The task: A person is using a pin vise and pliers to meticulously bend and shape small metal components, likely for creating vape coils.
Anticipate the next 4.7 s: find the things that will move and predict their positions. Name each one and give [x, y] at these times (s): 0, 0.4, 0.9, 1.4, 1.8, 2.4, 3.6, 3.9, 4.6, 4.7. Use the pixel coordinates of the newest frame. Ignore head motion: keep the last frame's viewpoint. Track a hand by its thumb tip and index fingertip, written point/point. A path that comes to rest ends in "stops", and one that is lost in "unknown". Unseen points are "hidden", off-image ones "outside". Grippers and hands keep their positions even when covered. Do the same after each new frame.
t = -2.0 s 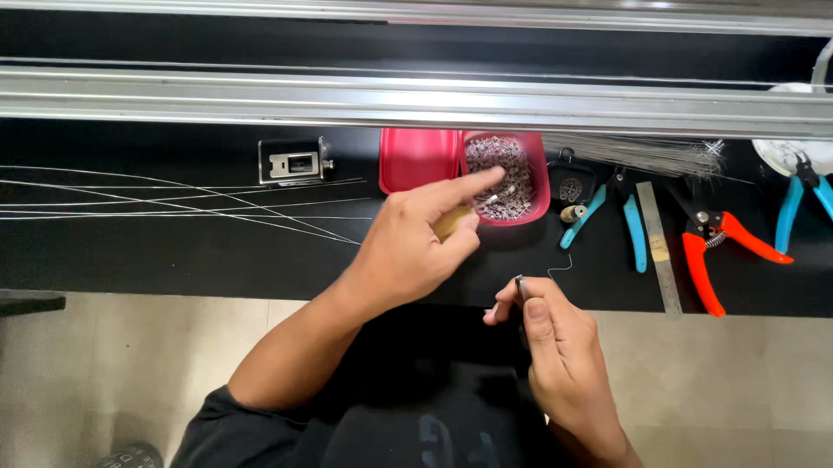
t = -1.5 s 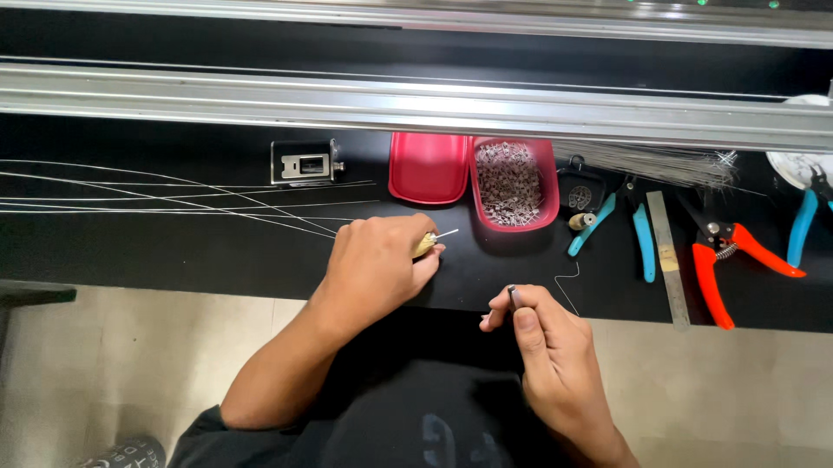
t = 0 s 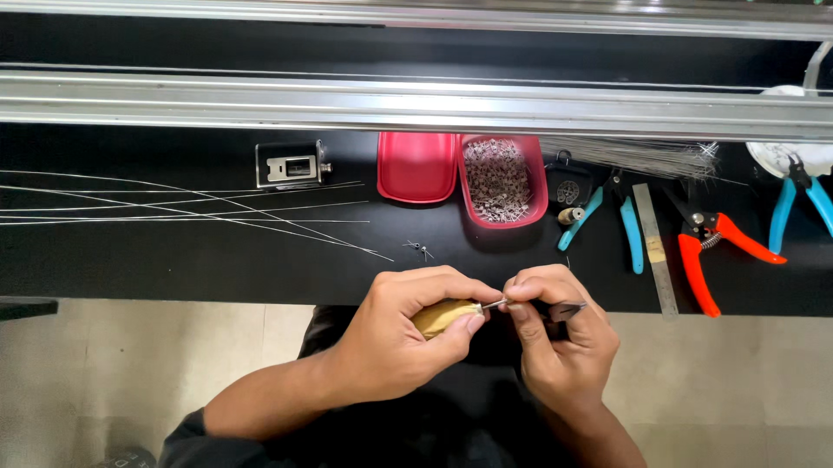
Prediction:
pin vise with yellow wooden handle: [449, 316] [451, 315] [459, 301] [456, 304] [458, 307] [466, 306] [453, 287] [458, 257] [405, 242] [405, 239]
black-handled pliers: [557, 319] [556, 321] [530, 302] [497, 310] [494, 314] [505, 315] [521, 312] [527, 313] [501, 312] [509, 307]
small wire coil: [502, 304] [503, 306] [493, 286] [486, 289] [486, 292] [500, 296] [491, 268] [496, 248] hidden hidden
left hand: [479, 318]/[500, 300] [480, 318]/[501, 302] [472, 298]/[488, 281] [470, 299]/[484, 284] [474, 301]/[485, 287] [484, 306]/[498, 289] [477, 280]/[485, 262] [483, 256]/[493, 244] [408, 250]/[407, 244] [426, 236]/[430, 233]
right hand: [516, 297]/[511, 296] [514, 300]/[510, 299] [509, 330]/[508, 256] [501, 314]/[486, 303] [500, 315]/[486, 308] [510, 315]/[500, 331] [488, 337]/[493, 318] [510, 326]/[494, 279] [491, 332]/[470, 307] [483, 315]/[475, 305]

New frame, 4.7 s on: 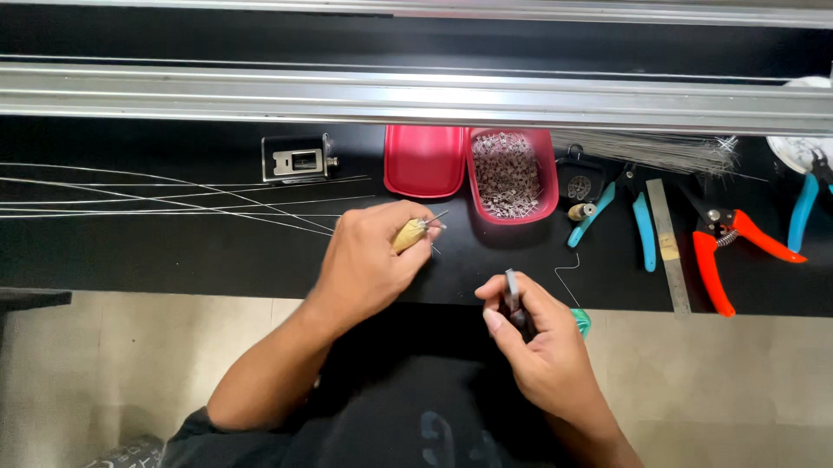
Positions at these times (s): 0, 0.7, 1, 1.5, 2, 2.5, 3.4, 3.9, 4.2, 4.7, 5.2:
pin vise with yellow wooden handle: [410, 234] [444, 305] [448, 305] [444, 292] [446, 301] [456, 303] [404, 240] [422, 274] [438, 294] [445, 350] [449, 352]
black-handled pliers: [515, 304] [554, 298] [551, 296] [529, 299] [494, 306] [499, 307] [533, 311] [530, 330] [512, 355] [565, 327] [561, 333]
small wire coil: hidden [506, 287] [501, 289] [482, 276] [475, 286] [490, 287] hidden hidden hidden hidden hidden
small wire coil: [429, 246] [429, 246] [429, 246] [429, 246] [429, 246] [429, 246] [429, 246] [474, 268] [487, 286] [511, 323] [507, 332]
left hand: [431, 231]/[436, 228] [477, 304]/[496, 289] [478, 305]/[493, 289] [468, 285]/[480, 270] [467, 292]/[480, 277] [477, 298]/[489, 278] [416, 247]/[431, 215] [465, 276]/[466, 278] [468, 299]/[465, 316] [477, 352]/[493, 336] [482, 354]/[497, 341]
right hand: [489, 312]/[480, 302] [512, 288]/[510, 285] [505, 290]/[505, 285] [506, 323]/[502, 263] [494, 313]/[480, 291] [504, 309]/[497, 325] [547, 317]/[517, 323] [494, 316]/[504, 310] [489, 325]/[495, 313] [521, 325]/[519, 319] [512, 333]/[513, 329]

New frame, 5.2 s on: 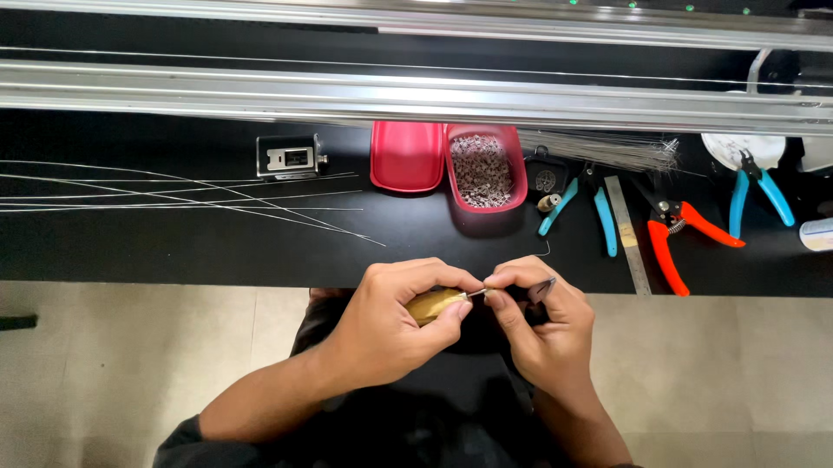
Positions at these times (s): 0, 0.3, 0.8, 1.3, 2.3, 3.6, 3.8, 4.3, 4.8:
pin vise with yellow wooden handle: [436, 304] [445, 303] [429, 287] [425, 282] [456, 200] hidden hidden hidden hidden
black-handled pliers: [536, 300] [535, 286] [483, 302] [481, 294] [533, 260] [558, 245] stops
small wire coil: [487, 290] [485, 285] [460, 273] [459, 268] [485, 184] hidden hidden hidden hidden
left hand: [465, 304]/[478, 293] [452, 297]/[473, 294] [446, 284]/[456, 269] [452, 278]/[463, 268] [471, 198]/[477, 181] [470, 251]/[446, 188] [465, 256]/[443, 196] [462, 269]/[441, 214] [462, 267]/[443, 214]
right hand: [492, 290]/[492, 288] [487, 287]/[498, 265] [479, 300]/[460, 279] [476, 291]/[462, 291] [541, 240]/[518, 234] [450, 231]/[448, 221] [450, 238]/[446, 228] [445, 257]/[443, 247] [452, 253]/[453, 241]

